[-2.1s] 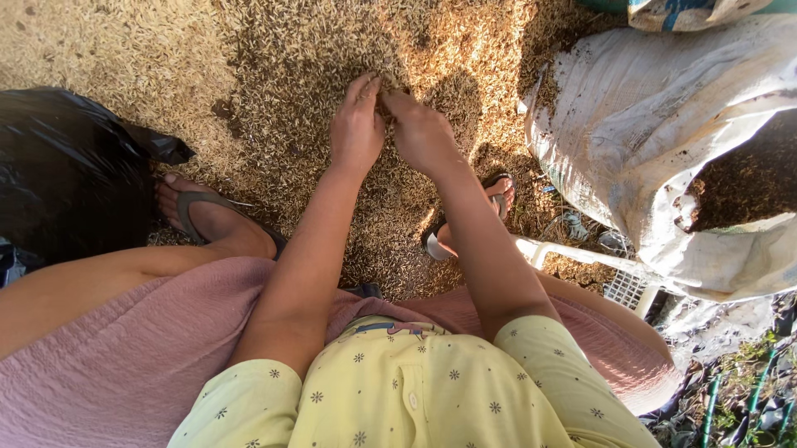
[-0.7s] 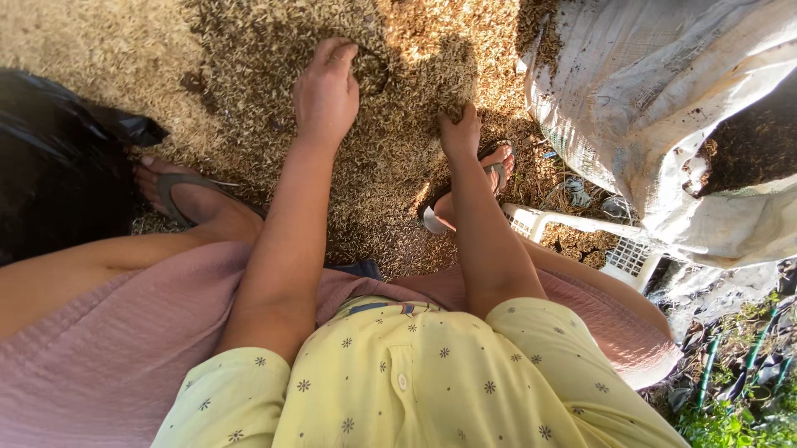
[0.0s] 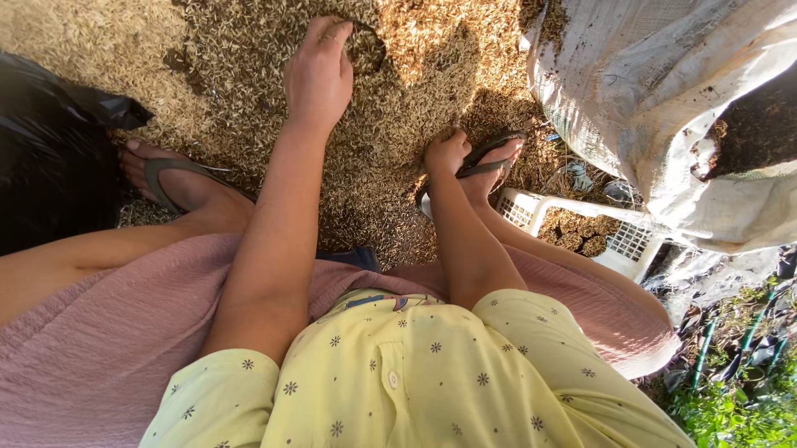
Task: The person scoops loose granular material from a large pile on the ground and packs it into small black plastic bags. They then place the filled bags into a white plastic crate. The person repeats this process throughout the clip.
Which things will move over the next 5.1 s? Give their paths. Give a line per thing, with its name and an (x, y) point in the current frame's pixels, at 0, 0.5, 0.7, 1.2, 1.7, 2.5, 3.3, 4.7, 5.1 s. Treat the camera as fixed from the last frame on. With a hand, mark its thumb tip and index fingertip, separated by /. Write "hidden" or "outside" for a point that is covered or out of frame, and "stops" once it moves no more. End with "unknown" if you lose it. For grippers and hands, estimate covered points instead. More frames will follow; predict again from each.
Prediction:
small black plastic bag: (362, 49) (360, 42) (358, 41) (354, 36) (333, 35) (353, 44) (359, 39) (363, 36) (355, 39)
left hand: (338, 50)/(347, 27) (337, 47)/(346, 23) (336, 45)/(345, 20) (333, 58)/(333, 25) (312, 24)/(312, 11) (345, 62)/(349, 46) (344, 61)/(335, 34) (351, 24)/(343, 10) (344, 17)/(345, 20)
right hand: (439, 135)/(455, 128) (453, 91)/(461, 92) (441, 49)/(443, 42) (370, 44)/(358, 15) (366, 43)/(376, 27) (367, 88)/(355, 63) (380, 49)/(387, 36) (378, 57)/(375, 36) (364, 42)/(359, 30)

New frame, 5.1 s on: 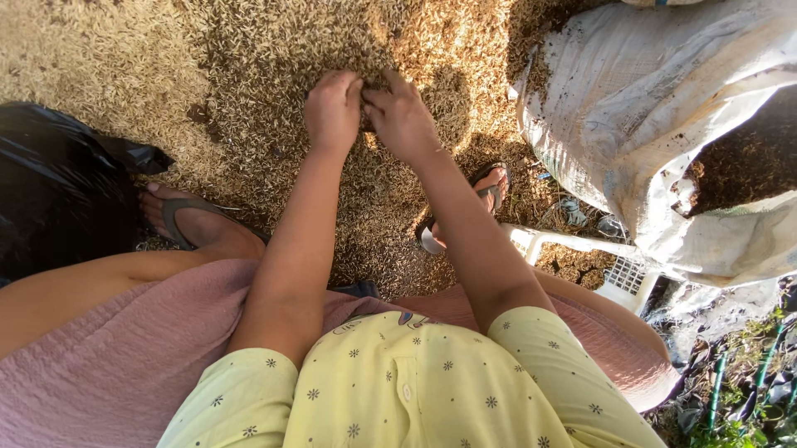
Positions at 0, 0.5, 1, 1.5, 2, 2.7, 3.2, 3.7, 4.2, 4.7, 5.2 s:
small black plastic bag: (369, 100) (377, 103) (375, 105) (363, 113) (370, 99) (377, 105) (379, 105) (378, 102) (375, 96) (385, 120) (380, 116)
left hand: (360, 82)/(361, 84) (359, 106)/(359, 97) (366, 127)/(362, 118) (361, 116)/(356, 108) (364, 106)/(361, 101) (368, 101)/(362, 87) (368, 93)/(362, 90) (366, 96)/(370, 88) (368, 94)/(362, 90) (368, 132)/(375, 128) (366, 130)/(368, 129)
right hand: (376, 102)/(373, 93) (442, 132)/(463, 116) (390, 100)/(389, 84) (382, 111)/(377, 109) (374, 104)/(383, 97) (382, 122)/(394, 97) (381, 112)/(393, 101) (385, 120)/(390, 97) (401, 103)/(398, 95) (449, 151)/(468, 144) (421, 102)/(419, 97)

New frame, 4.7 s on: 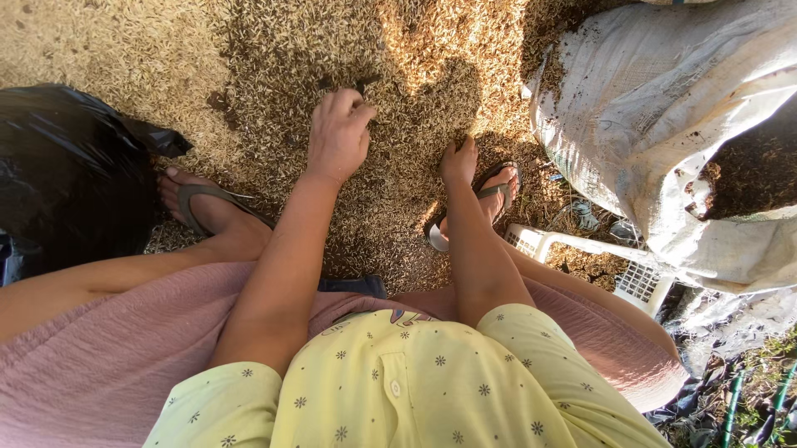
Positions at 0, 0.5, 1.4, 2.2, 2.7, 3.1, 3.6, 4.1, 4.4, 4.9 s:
small black plastic bag: (381, 109) (376, 106) (364, 102) (364, 96) (382, 102) (507, 189) (611, 261) (555, 225) (552, 210) (557, 246)
left hand: (364, 122)/(370, 118) (362, 120)/(364, 119) (346, 104)/(341, 96) (353, 101)/(341, 83) (372, 88)/(358, 70) (341, 17)/(347, 22) (184, 35)/outside (195, 76)/(174, 52) (188, 79)/(163, 55) (258, 45)/(235, 75)
right hand: (452, 141)/(472, 133) (418, 90)/(417, 85) (378, 106)/(379, 97) (369, 96)/(376, 88) (395, 89)/(392, 93) unknown

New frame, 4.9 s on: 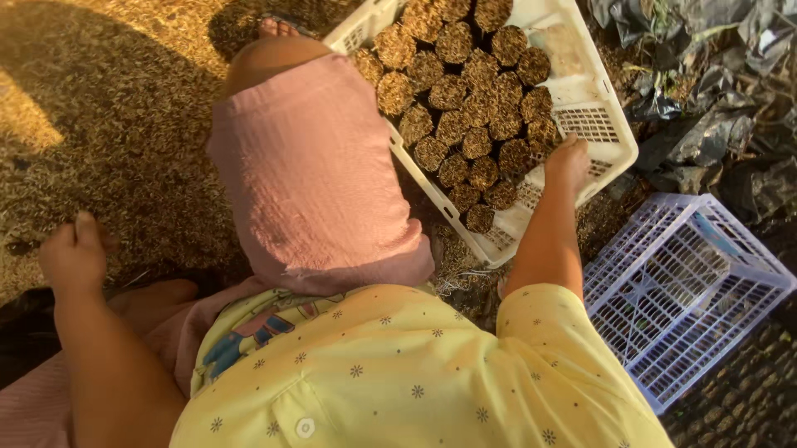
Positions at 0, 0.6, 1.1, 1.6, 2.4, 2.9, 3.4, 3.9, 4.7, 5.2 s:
small black plastic bag: hidden hidden outside (40, 217) (86, 233) (76, 185) (150, 166) (152, 168) (199, 157) (181, 155)
left hand: (89, 213)/(102, 237) (111, 184)/(90, 173) (19, 91)/outside (76, 214)/(11, 196) (84, 270)/(92, 280) (75, 196)/(52, 184) (150, 182)/(138, 169) (153, 186)/(142, 171) (201, 173)/(178, 152) (188, 172)/(156, 147)
right hand: (570, 137)/(567, 151) (214, 160)/(176, 121) (164, 174)/(148, 138) (72, 250)/(1, 250) (186, 256)/(164, 238) (190, 143)/(177, 110) (227, 144)/(221, 134) (217, 165)/(203, 140) (180, 141)/(178, 139) (187, 157)/(190, 163)

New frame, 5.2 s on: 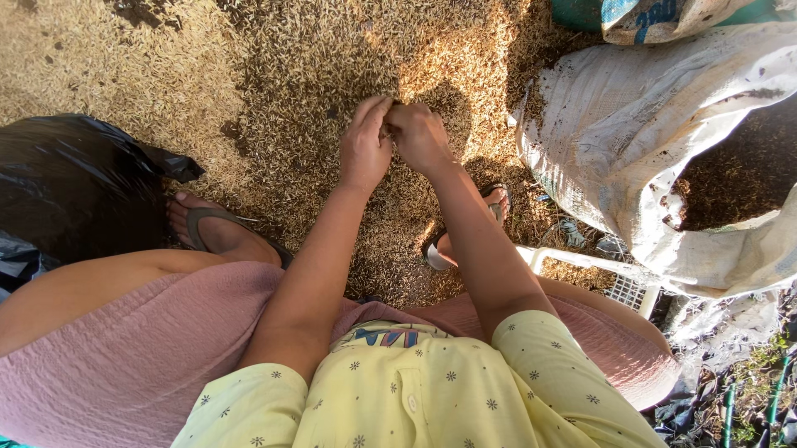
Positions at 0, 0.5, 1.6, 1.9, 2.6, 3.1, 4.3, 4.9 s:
small black plastic bag: (392, 117) (369, 105) (387, 132) (391, 122) (394, 127) (388, 124) (383, 129) (385, 132)
left hand: (381, 131)/(389, 99) (355, 106)/(362, 83) (367, 126)/(362, 119) (368, 131)/(381, 124) (373, 126)/(384, 116) (369, 133)/(378, 114) (369, 124)/(363, 111) (375, 124)/(372, 119)
right hand: (394, 122)/(387, 125) (374, 167)/(364, 142) (406, 129)/(407, 124) (407, 101)/(411, 96) (421, 110)/(419, 98) (404, 130)/(389, 124) (400, 152)/(398, 138) (386, 155)/(381, 141)

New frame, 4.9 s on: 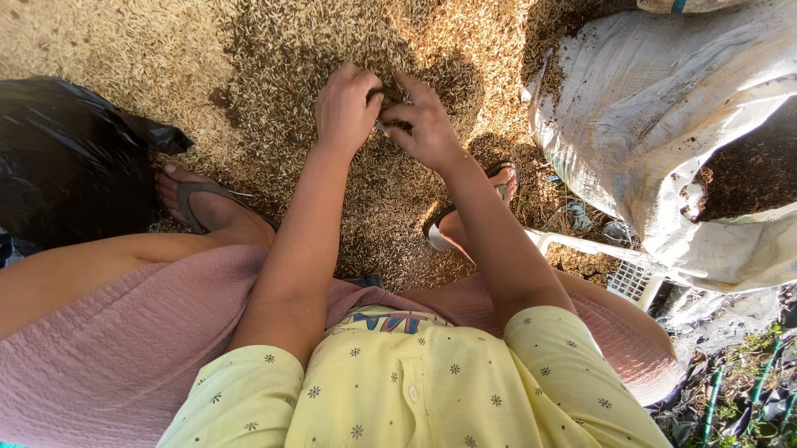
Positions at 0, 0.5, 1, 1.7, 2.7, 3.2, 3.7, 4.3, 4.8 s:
left hand: (378, 98)/(374, 92) (379, 114)/(376, 113) (381, 112)/(374, 87) (374, 99)/(370, 99) (376, 100)/(389, 89) (376, 99)/(393, 81) (460, 59)/(461, 29) (576, 110)/(576, 103) (521, 104)/(520, 83)
right hand: (388, 133)/(383, 117) (389, 131)/(393, 123) (403, 109)/(409, 91) (398, 107)/(420, 70) (434, 90)/(431, 77) (393, 107)/(389, 106) (452, 97)/(454, 87) (490, 126)/(492, 123) (482, 111)/(485, 107)

